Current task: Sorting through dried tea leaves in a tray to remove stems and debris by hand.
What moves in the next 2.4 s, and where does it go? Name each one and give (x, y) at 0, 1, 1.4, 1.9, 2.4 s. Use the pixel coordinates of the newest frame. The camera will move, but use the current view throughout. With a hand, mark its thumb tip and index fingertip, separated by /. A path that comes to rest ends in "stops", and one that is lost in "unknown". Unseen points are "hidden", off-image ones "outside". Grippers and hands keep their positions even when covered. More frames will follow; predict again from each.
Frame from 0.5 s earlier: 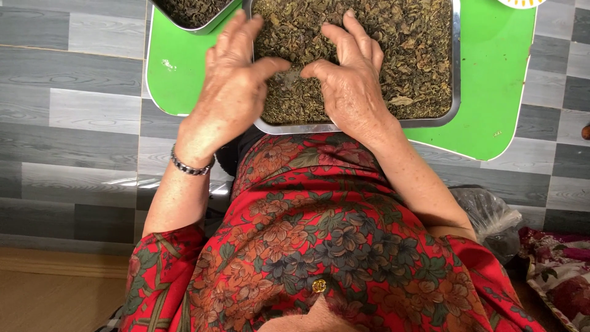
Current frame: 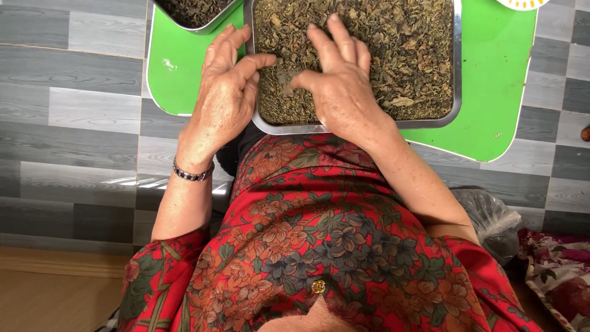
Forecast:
left hand: (249, 70)/(271, 56) (253, 70)/(265, 60) (274, 94)/(276, 81) (270, 86)/(273, 74) (258, 73)/(260, 59)
right hand: (308, 95)/(291, 72) (308, 91)/(284, 96) (316, 98)/(287, 93) (320, 84)/(295, 87) (327, 84)/(307, 89)

